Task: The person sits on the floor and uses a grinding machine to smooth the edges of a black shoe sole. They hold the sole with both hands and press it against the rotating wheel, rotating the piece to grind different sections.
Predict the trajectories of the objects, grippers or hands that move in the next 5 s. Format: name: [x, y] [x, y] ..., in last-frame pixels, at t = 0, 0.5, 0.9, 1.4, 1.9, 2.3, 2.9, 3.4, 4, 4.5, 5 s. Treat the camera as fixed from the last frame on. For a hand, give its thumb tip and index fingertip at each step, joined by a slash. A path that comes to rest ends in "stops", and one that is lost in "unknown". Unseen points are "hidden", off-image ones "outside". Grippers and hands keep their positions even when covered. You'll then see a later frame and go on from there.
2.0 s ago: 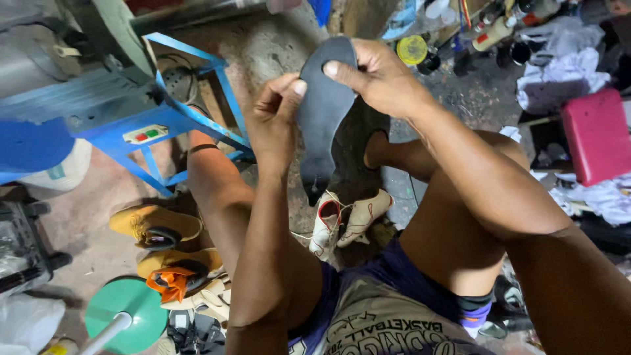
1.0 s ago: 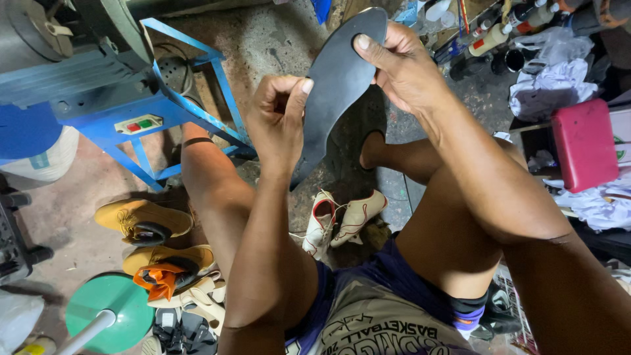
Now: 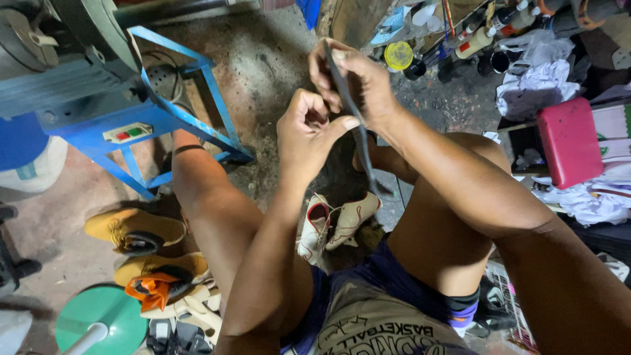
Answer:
black rubber shoe sole: [353, 110] [337, 95] [301, 89] [299, 88] [317, 95] [320, 87] [327, 118] [353, 84] [347, 81] [332, 95] [318, 79]
left hand: [353, 119]/[322, 117] [337, 97]/[313, 70] [286, 83]/[283, 84] [282, 81]/[281, 78] [305, 92]/[301, 89] [317, 97]/[314, 93] [309, 90]/[316, 74] [345, 103]/[346, 92] [336, 99]/[334, 85] [316, 97]/[323, 75] [295, 94]/[323, 90]
right hand: [340, 58]/[319, 73] [329, 54]/[305, 64] [331, 73]/[324, 74] [334, 98]/[340, 91] [367, 59]/[363, 37] [331, 93]/[326, 79] [314, 86]/[307, 70] [364, 39]/[307, 56] [358, 36]/[299, 59] [327, 71]/[293, 37] [294, 97]/[322, 13]

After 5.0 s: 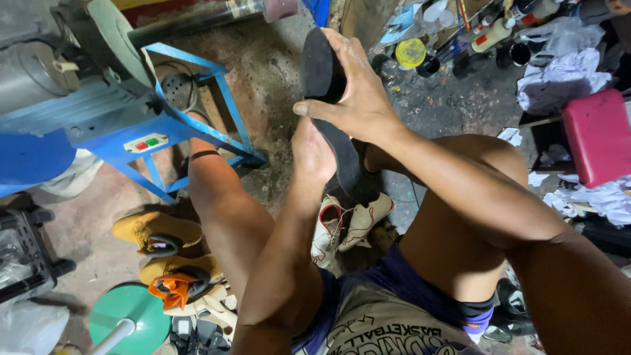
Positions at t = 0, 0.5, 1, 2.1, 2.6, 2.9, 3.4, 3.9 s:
black rubber shoe sole: [325, 91] [331, 109] [324, 116] [305, 103] [304, 107] [303, 99] [307, 30] [308, 31]
left hand: [305, 105]/[332, 101] [311, 100]/[320, 91] [304, 106]/[311, 101] [177, 140]/[182, 140] [155, 135]/[171, 128] [232, 111]/[223, 114] [336, 63]/[298, 31] [325, 53]/[303, 35]
right hand: [301, 110]/[327, 30] [323, 71]/[322, 67] [312, 88]/[308, 86] [308, 77]/[309, 80] [311, 77]/[314, 88] [299, 64]/[309, 71] [305, 39]/[311, 40] [305, 32]/[317, 38]

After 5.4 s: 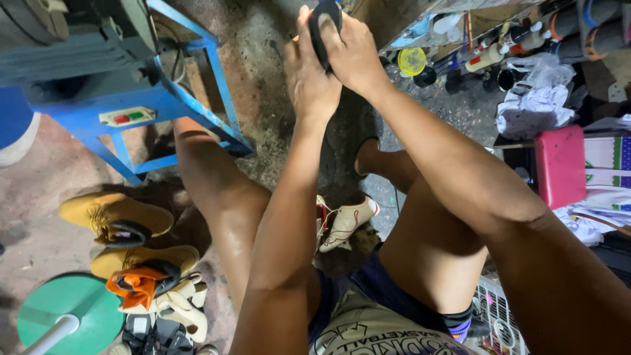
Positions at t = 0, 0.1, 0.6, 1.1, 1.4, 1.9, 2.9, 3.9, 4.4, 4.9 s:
black rubber shoe sole: [319, 39] [317, 50] [315, 48] [314, 33] [316, 38] [318, 41] [287, 60] [294, 54] [299, 49] [332, 56]
left hand: [334, 60]/[298, 9] [326, 74]/[287, 16] [344, 60]/[301, 26] [342, 50]/[306, 22] [340, 55]/[301, 25] [342, 56]/[303, 23] [299, 59]/[321, 65] [308, 45]/[320, 39] [312, 43]/[319, 55] [335, 73]/[323, 97]
right hand: [320, 21]/[315, 22] [319, 35]/[304, 25] [317, 32]/[321, 37] [316, 14]/[322, 26] [318, 17]/[323, 28] [321, 20]/[322, 28] [320, 39]/[314, 35] [322, 15]/[330, 24] [329, 16]/[334, 25] [340, 28]/[344, 42]

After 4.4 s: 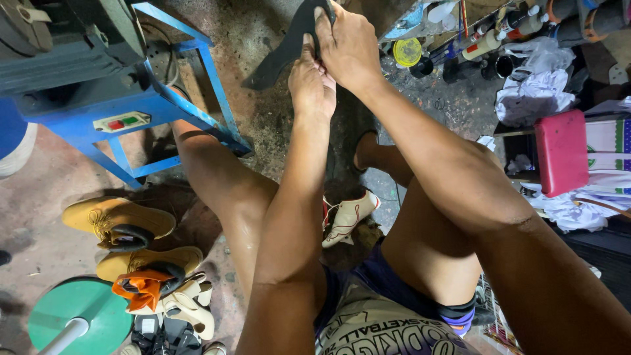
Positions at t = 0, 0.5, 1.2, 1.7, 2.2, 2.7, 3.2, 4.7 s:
black rubber shoe sole: [290, 45] [323, 52] [310, 69] [323, 35] [325, 34] [322, 34] [317, 30] [325, 41]
left hand: [305, 39]/[312, 50] [328, 70]/[317, 94] [279, 36]/[287, 36] [300, 15]/[317, 20] [290, 3]/[314, 2] [293, 2]/[316, 6] outside/[308, 2] [286, 4]/[307, 23]
right hand: [319, 11]/[325, 20] [330, 23]/[336, 38] [314, 90]/[307, 90] [327, 53]/[322, 61] [320, 32]/[317, 38] [319, 39]/[316, 42] [311, 21]/[308, 32] [327, 12]/[314, 41]

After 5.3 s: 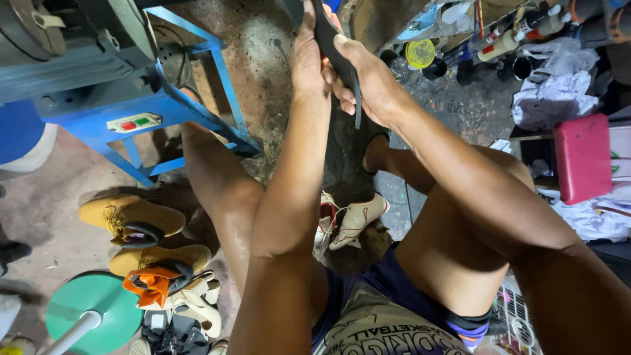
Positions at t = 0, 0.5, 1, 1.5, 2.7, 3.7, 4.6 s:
black rubber shoe sole: [333, 51] [333, 61] [333, 60] [336, 59] [343, 77] [345, 85] [351, 114]
left hand: [304, 6]/[325, 18] [308, 28]/[333, 42] [296, 9]/[320, 21] [296, 1]/[314, 15] [308, 14]/[325, 21] [301, 3]/[323, 20] [312, 15]/[326, 25]
right hand: [341, 38]/[330, 64] [344, 29]/[328, 68] [325, 32]/[326, 60] [322, 18]/[326, 50] [337, 51]/[340, 82] [327, 21]/[315, 35] [335, 55]/[329, 34]

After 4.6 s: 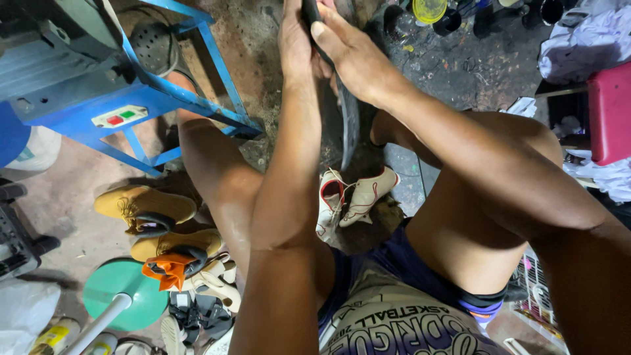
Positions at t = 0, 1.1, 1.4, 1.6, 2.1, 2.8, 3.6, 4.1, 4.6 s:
black rubber shoe sole: [345, 95] [321, 75] [328, 91] [336, 98] [341, 93] [331, 83] [337, 88] [323, 78] [328, 80]
right hand: [317, 30]/[311, 6] [314, 19]/[319, 15] [315, 17]/[319, 15] [318, 15]/[325, 11] [313, 22]/[331, 16] outside/[320, 4] [314, 18]/[333, 9] unknown

